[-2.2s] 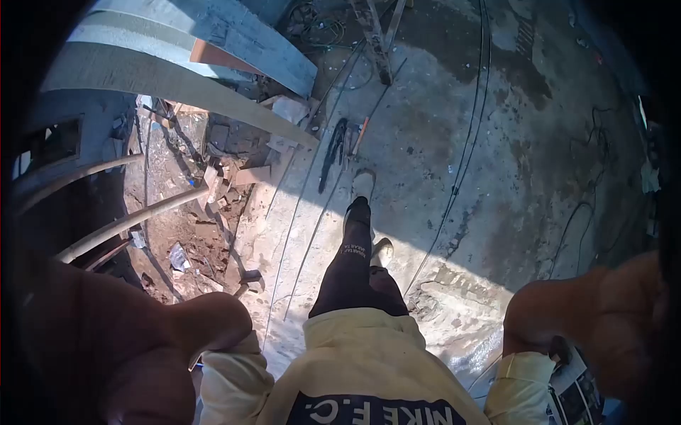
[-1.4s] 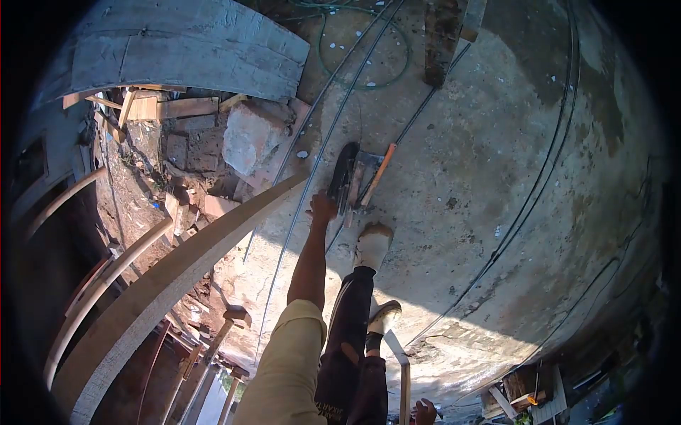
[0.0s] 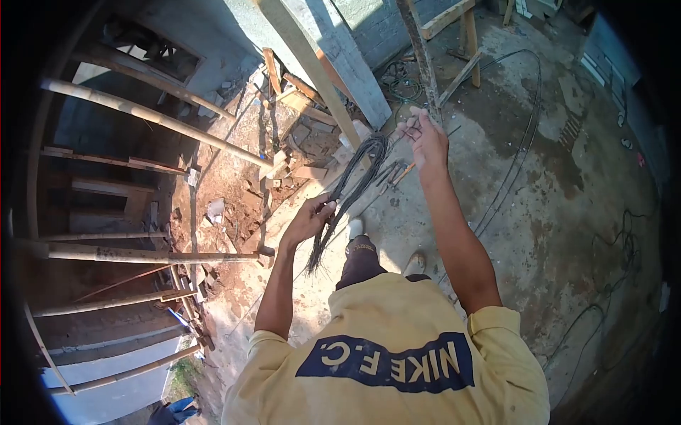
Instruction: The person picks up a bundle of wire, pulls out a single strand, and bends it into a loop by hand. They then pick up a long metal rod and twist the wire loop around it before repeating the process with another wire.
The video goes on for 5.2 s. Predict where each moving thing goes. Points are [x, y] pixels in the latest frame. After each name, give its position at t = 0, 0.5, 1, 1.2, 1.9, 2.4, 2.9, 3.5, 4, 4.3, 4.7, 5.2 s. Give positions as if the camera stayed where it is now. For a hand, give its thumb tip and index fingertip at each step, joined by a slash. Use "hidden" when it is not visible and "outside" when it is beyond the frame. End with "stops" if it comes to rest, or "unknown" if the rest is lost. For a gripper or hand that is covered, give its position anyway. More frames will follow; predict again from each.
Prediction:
bundle of dark tie wire: [352, 186] [309, 214] [352, 197] [367, 203] [370, 210] [378, 205] [382, 197] [373, 216] [361, 242] stops
thin wire strand: [392, 143] [538, 153] [501, 193] [480, 206] [448, 215] [453, 220] [567, 229] [456, 169] [415, 199] [416, 206] [416, 222] [401, 182]
left hand: [335, 204]/[340, 201] [295, 227]/[298, 220] [327, 208]/[330, 208] [340, 209]/[342, 212] [347, 217]/[350, 215] [350, 211]/[351, 210] [360, 207]/[362, 203] [431, 160]/[454, 178] [343, 145]/[374, 138] [357, 153]/[361, 148] [371, 172]/[377, 165] [304, 120]/[332, 117]
right hand: [422, 112]/[408, 114] [576, 112]/[570, 106] [511, 149]/[501, 146] [484, 159]/[476, 158] [429, 180]/[426, 181] [448, 169]/[441, 177] [602, 160]/[597, 166] [464, 183]/[463, 186] [439, 228]/[443, 228] [435, 238]/[437, 241] [436, 244]/[441, 247] [439, 212]/[441, 210]

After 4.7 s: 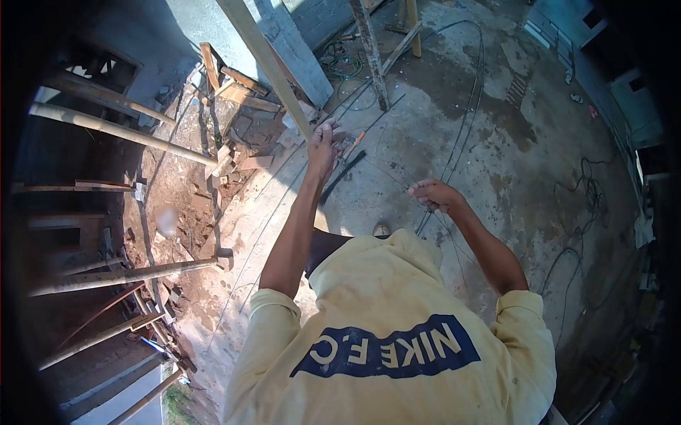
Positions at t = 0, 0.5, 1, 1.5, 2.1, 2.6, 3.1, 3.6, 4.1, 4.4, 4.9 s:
thin wire strand: [385, 170] [365, 127] [350, 100] [355, 107] [361, 108] [360, 99] [383, 115] [394, 121] [387, 123] [382, 124] [370, 123]
left hand: [330, 124]/[335, 119] [256, 72]/[287, 66] [335, 101]/[359, 122] [342, 108]/[357, 134] [354, 122]/[352, 141] [356, 108]/[352, 114] [376, 112]/[383, 121] [390, 121]/[395, 121] [385, 124]/[388, 121] [381, 127]/[383, 125] [365, 128]/[367, 129]
right hand: [410, 191]/[415, 193] [406, 158]/[408, 157] [359, 93]/[359, 84] [362, 99]/[362, 93] [372, 94]/[370, 87] [375, 100]/[370, 91] [403, 121]/[388, 114] [411, 129]/[401, 120] [395, 129]/[398, 118] [388, 126]/[387, 132] [392, 136]/[385, 125]

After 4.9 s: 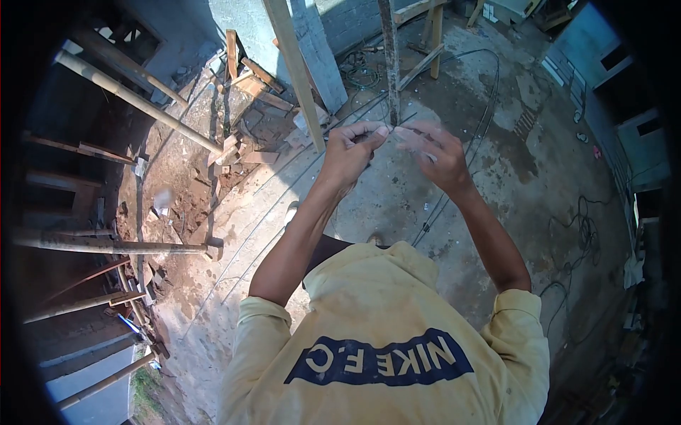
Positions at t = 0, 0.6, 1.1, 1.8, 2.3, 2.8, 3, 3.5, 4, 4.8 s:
thin wire strand: [392, 129] [388, 128] [385, 131] [385, 143] [383, 141] [385, 153] [383, 145] [373, 153] stops
left hand: [386, 132]/[386, 134] [385, 133]/[387, 131] [380, 139]/[378, 146] [380, 152]/[378, 152] [370, 143]/[371, 145] [370, 154]/[371, 149] [373, 164]/[377, 158] [370, 157]/[366, 155] [371, 154]/[366, 151] [371, 161]/[366, 159]
right hand: [409, 144]/[406, 132] [392, 133]/[390, 135] [400, 141]/[399, 121] [404, 150]/[396, 140] [403, 149]/[402, 139] [406, 163]/[400, 153] [399, 149]/[398, 141] [384, 160]/[385, 149] [378, 158]/[380, 151] [380, 155]/[375, 151]

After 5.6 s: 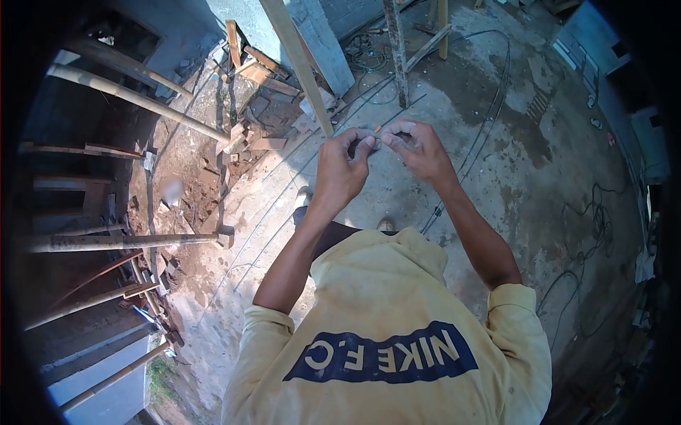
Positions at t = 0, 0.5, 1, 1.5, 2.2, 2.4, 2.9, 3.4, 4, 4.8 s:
thin wire strand: [379, 136] [384, 130] [376, 122] [377, 115] [377, 117] [380, 118] [377, 125] [340, 87] [318, 155] [286, 211]
left hand: [369, 140]/[369, 139] [377, 135]/[380, 128] [365, 124]/[364, 118] [364, 119]/[368, 119] [371, 117]/[375, 119] [372, 119]/[375, 122] [370, 130]/[370, 126] [298, 92]/[292, 86] [215, 186]/[206, 197] [233, 242]/[232, 241]
right hand: [384, 140]/[383, 137] [390, 117]/[383, 121] [390, 118]/[390, 115] [387, 110]/[385, 113] [381, 127]/[390, 106] [386, 133]/[392, 111] [385, 132]/[383, 123] [385, 86]/[382, 75] [431, 110]/[433, 107] [460, 102]/[460, 100]

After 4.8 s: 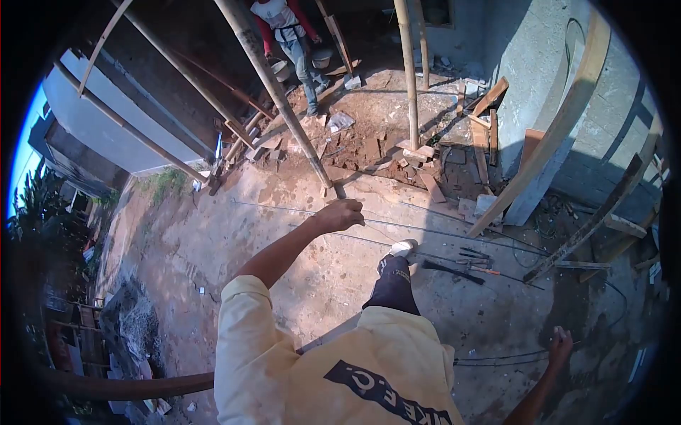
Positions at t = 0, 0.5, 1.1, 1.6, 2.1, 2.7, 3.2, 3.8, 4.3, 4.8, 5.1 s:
bundle of dark tie wire: [453, 272] [453, 272] [453, 272] [453, 272] [453, 272] [453, 272] [459, 266] [470, 255] [476, 243] [468, 249] [453, 255]
thin wire strand: [410, 255] [376, 244] [402, 274] [411, 259] [424, 285] [428, 287] [415, 285] [401, 296] [377, 350] [372, 335] [360, 333]
thin wire strand: hidden hidden hidden hidden hidden [485, 284] [481, 256] [480, 241] [492, 225] [494, 230] [502, 199]
left hand: [359, 223]/[360, 221] [307, 205]/[309, 207] [438, 259]/[437, 267] [412, 257]/[412, 260] [423, 283]/[423, 286] [430, 287]/[429, 290] [427, 281]/[425, 285] [403, 294]/[402, 298] [382, 350]/[382, 349] [372, 338]/[372, 337] [364, 334]/[366, 333]
right hand: [557, 330]/[559, 328] [548, 317]/[550, 314] [394, 287]/[393, 288] [471, 288]/[472, 289] [488, 290]/[488, 292] [488, 284]/[487, 286] [483, 258]/[483, 258] [480, 244]/[480, 245] [490, 223]/[489, 220] [501, 213]/[500, 208] [517, 175]/[517, 171]

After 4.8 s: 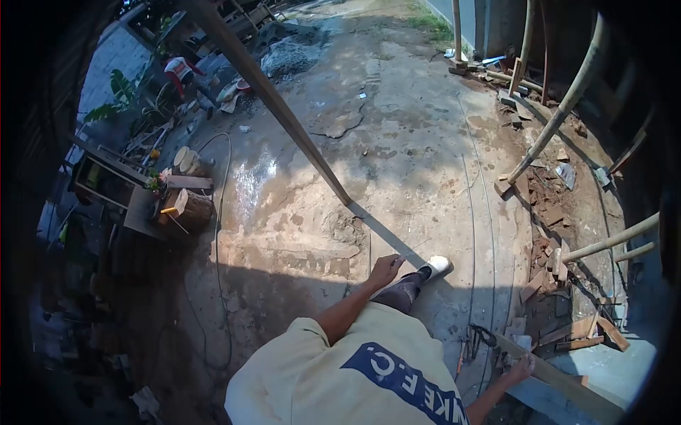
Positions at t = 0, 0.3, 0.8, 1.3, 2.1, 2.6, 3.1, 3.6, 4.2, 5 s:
bundle of dark tie wire: [483, 336] [479, 320] [468, 283] stops
thin wire strand: [404, 257] [405, 246] [500, 243] [472, 181] [524, 227] [477, 215] [450, 188] [477, 209] [446, 176] [457, 177]
thin wire strand: [511, 352] [544, 348] [535, 310] [478, 270] [493, 277] [461, 251] [475, 228] [470, 240] [465, 225] [477, 207]
left hand: [402, 258]/[401, 258] [405, 249]/[405, 251] [499, 254]/[496, 274] [478, 197]/[486, 202] [518, 236]/[519, 233] [478, 222]/[479, 224] [451, 199]/[451, 192] [473, 222]/[476, 210] [446, 192]/[449, 186] [466, 189]/[471, 184]
right hand: [526, 356]/[529, 354] [564, 358]/[566, 358] [541, 310]/[544, 310] [474, 328]/[477, 322] [484, 316]/[492, 308] [486, 216]/[480, 207] [487, 207]/[485, 199] [477, 215]/[476, 214] [483, 198]/[481, 191] [475, 192]/[478, 177]

